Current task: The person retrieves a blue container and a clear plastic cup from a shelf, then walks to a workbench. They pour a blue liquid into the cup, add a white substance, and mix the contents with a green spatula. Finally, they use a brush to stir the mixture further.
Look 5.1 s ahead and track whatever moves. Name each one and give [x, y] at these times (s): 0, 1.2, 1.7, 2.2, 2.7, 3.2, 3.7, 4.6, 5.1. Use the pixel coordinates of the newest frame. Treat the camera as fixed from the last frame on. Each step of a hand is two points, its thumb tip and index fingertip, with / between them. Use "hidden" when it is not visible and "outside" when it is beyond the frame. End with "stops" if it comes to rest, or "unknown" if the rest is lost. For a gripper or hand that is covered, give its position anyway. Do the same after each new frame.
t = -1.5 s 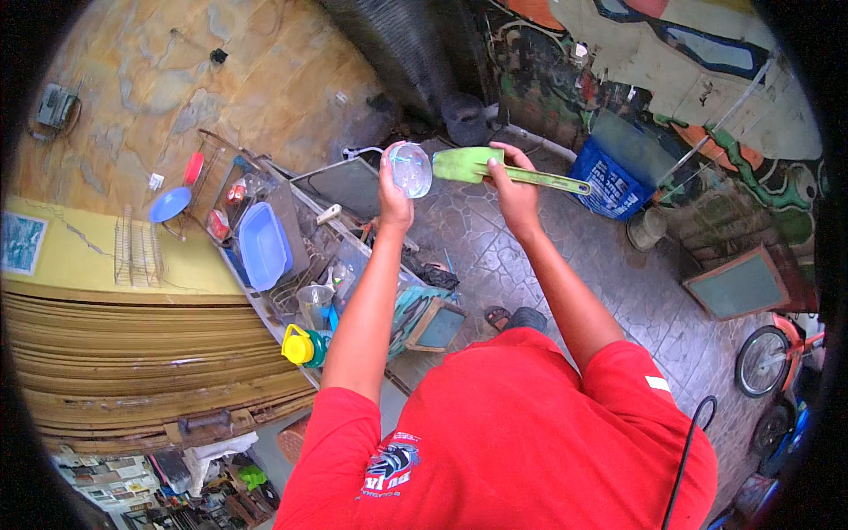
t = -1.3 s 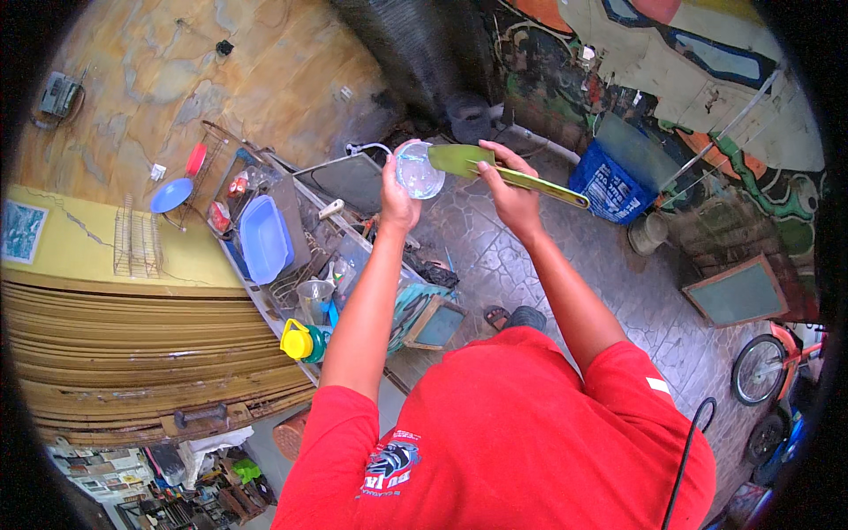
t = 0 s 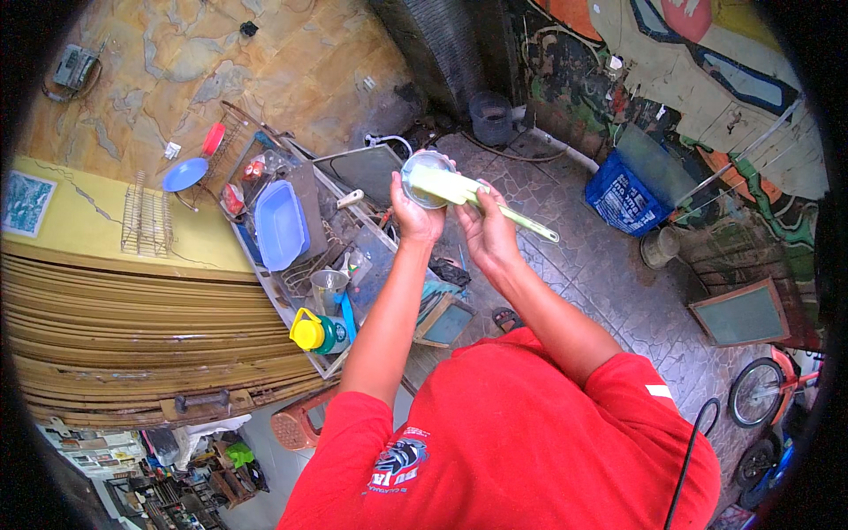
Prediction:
clear plastic cup: [428, 180] [425, 198] [426, 208] [417, 247] [390, 393] [370, 385] [378, 365] [385, 526] outside
green plastic spatulas: [481, 200] [509, 190] [505, 195] [495, 198] [389, 279] [361, 298] [353, 288] [353, 288] hidden
left hand: [391, 173]/[425, 151] [402, 179]/[427, 173] [400, 185]/[431, 181] [388, 232]/[425, 224] [362, 397]/[381, 370] [345, 394]/[357, 365] [347, 368]/[360, 342] outside/[365, 518] outside
right hand: [482, 188]/[482, 179] [493, 184]/[487, 166] [483, 192]/[481, 174] [466, 198]/[462, 180] [380, 278]/[363, 279] [347, 308]/[339, 303] [347, 354]/[337, 353] [379, 438]/[366, 439] outside

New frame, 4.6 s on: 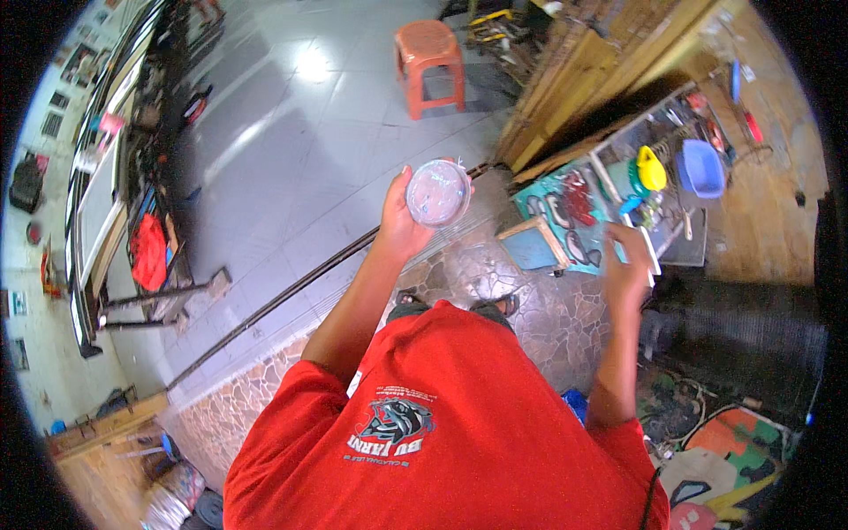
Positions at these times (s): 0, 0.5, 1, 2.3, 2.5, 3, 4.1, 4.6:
clear plastic cup: [439, 193] [277, 226] [246, 185] [188, 69] [176, 57] [148, 69] [126, 84] [112, 97]
blue paint jar: hidden hidden hidden [99, 118] [99, 118] [99, 118] [97, 118] [89, 91]
left hand: [405, 165]/[456, 164] [242, 217]/[280, 193] [216, 185]/[243, 162] [175, 73]/[191, 58] [165, 62]/[179, 47] [137, 81]/[146, 68] [120, 93]/[121, 94] [107, 106]/[107, 101]
right hand: [605, 246]/[609, 232] [287, 229]/[283, 221] [360, 137]/[359, 130] [283, 62]/[284, 61] [285, 47]/[285, 44] [206, 26]/[207, 25] [106, 127]/[99, 129] [101, 101]/[87, 103]

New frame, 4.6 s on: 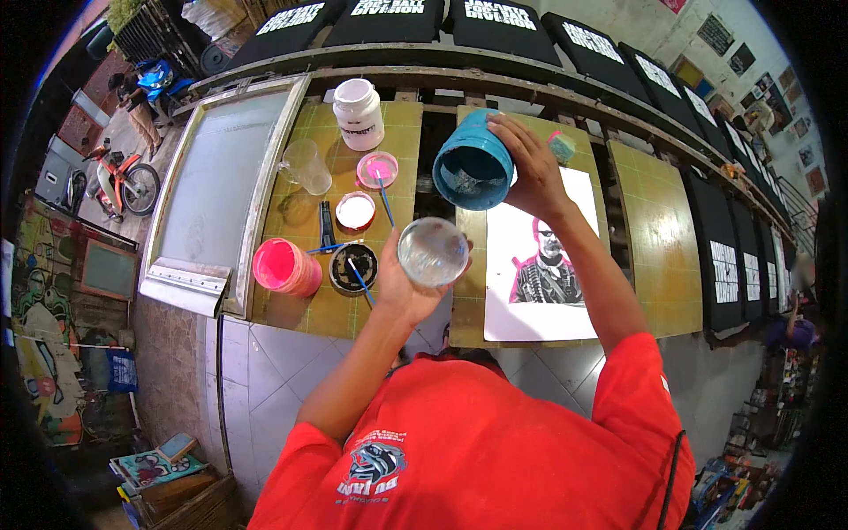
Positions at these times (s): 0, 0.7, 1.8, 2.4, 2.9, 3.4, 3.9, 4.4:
clear plastic cup: [433, 252] [445, 251] [455, 249] [460, 251] [462, 256] [462, 257] [465, 260] [472, 262]
blue paint jar: [476, 162] [453, 189] hidden [477, 206] [482, 213] [485, 217] [490, 225] [524, 231]
left hand: [395, 232]/[440, 223] [406, 220]/[461, 217] [415, 213]/[472, 209] [421, 215]/[476, 211] [423, 220]/[477, 214] [423, 224]/[479, 217] [427, 225]/[482, 218] [432, 228]/[490, 225]

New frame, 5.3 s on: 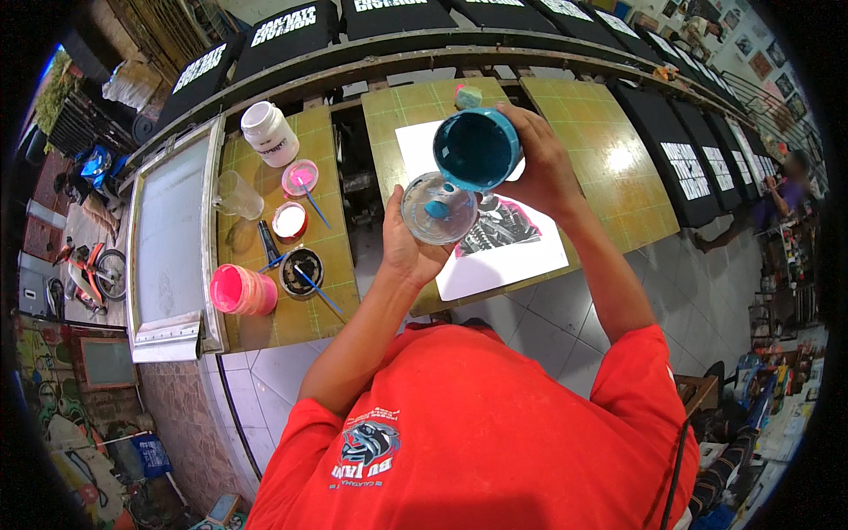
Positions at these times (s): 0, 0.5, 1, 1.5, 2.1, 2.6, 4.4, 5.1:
clear plastic cup: [439, 208] [398, 234] [365, 255] [336, 287] [305, 313] [305, 313] [339, 171] [331, 183]
blue paint jar: [478, 148] [590, 142] [622, 175] [611, 180] stops
small red tub of white paint: [290, 221] [290, 221] [290, 221] [290, 221] [291, 221] [291, 222] [263, 166] [266, 181]
left hand: [399, 187]/[445, 175] [362, 224]/[398, 207] [334, 255]/[358, 230] [304, 291]/[325, 260] [274, 320]/[292, 288] [275, 320]/[293, 289] [294, 169]/[323, 129] [291, 182]/[315, 143]
right hand: [488, 175]/[501, 107] [580, 161]/[600, 136] [613, 177]/[637, 175] [605, 187]/[628, 181] [320, 227]/[280, 198] [313, 227]/[279, 199] [342, 147]/[259, 161] [338, 163]/[260, 171]

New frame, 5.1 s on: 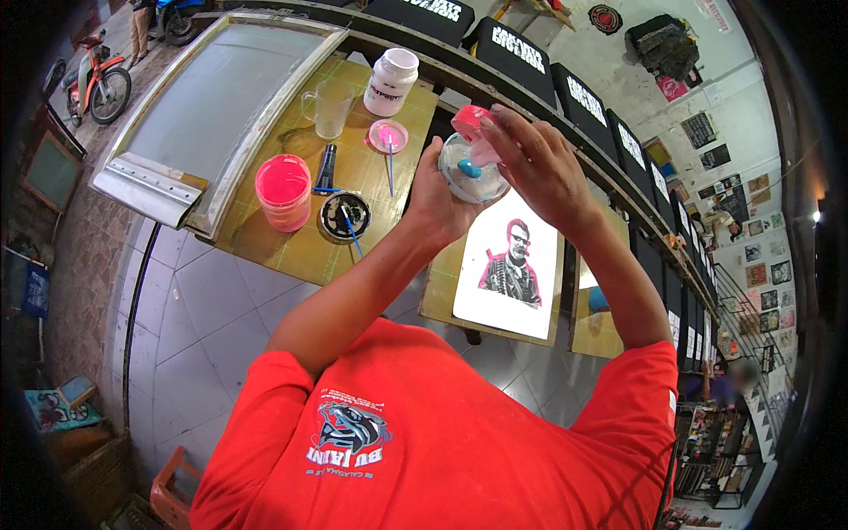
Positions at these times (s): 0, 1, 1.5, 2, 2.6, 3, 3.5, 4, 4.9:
clear plastic cup: [474, 170] [368, 272] [290, 316] [288, 307] [292, 296] [307, 278] [370, 243] [369, 236] [358, 238]
small red tub of white paint: [476, 132] [434, 139] [355, 149] stops
blue paintbrush: [330, 189] [330, 189] [330, 189] [330, 189] [371, 156] [410, 127] [458, 216] [421, 248] [420, 260]
left hand: [443, 141]/[484, 131] [332, 248]/[375, 237] [252, 305]/[286, 281] [252, 299]/[285, 276] [256, 286]/[292, 264] [273, 266]/[310, 246] [339, 220]/[379, 217] [333, 217]/[373, 208] [321, 219]/[362, 209]
right hand: [509, 164]/[485, 124] [421, 161]/[445, 124] [348, 170]/[371, 132] [331, 185]/[333, 172] [319, 173]/[321, 170] [414, 128]/[408, 117] [448, 216]/[438, 213] [406, 250]/[405, 242] [395, 257]/[394, 250]

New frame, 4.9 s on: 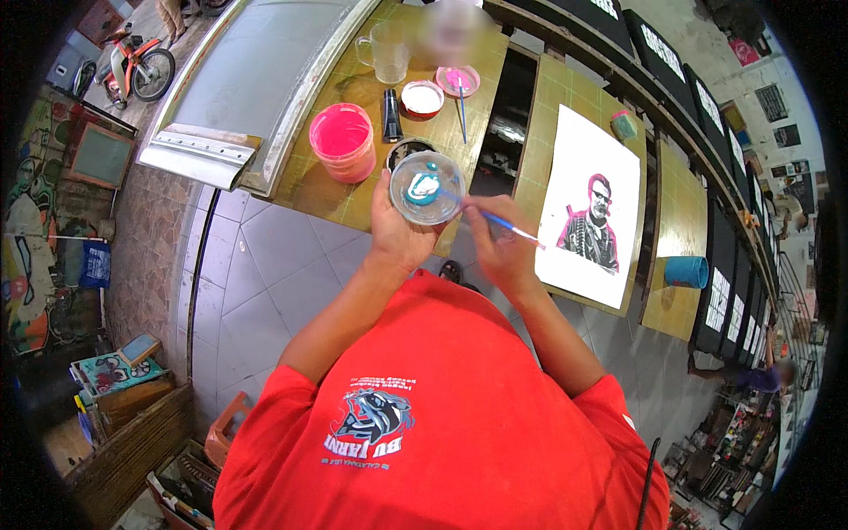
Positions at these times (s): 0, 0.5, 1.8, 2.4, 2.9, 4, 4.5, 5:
clear plastic cup: [427, 188] [422, 186] [416, 187] [408, 187] [408, 188] [408, 191] stops
blue paintbrush: [496, 219] [492, 208] [462, 243] [458, 244] [465, 233] [482, 165] [483, 187] [479, 131]
left hand: [384, 169]/[431, 157] [380, 168]/[428, 155] [372, 171]/[422, 155] [362, 172]/[411, 154] [364, 171]/[412, 156] [362, 176]/[405, 158] [368, 180]/[415, 167] [370, 179]/[412, 164]
right hand: [468, 211]/[466, 204] [465, 213]/[463, 204] [446, 226]/[441, 216] [438, 230]/[428, 221] [440, 222]/[437, 210] [459, 173]/[460, 166] [440, 191]/[448, 184] [459, 157]/[471, 133]

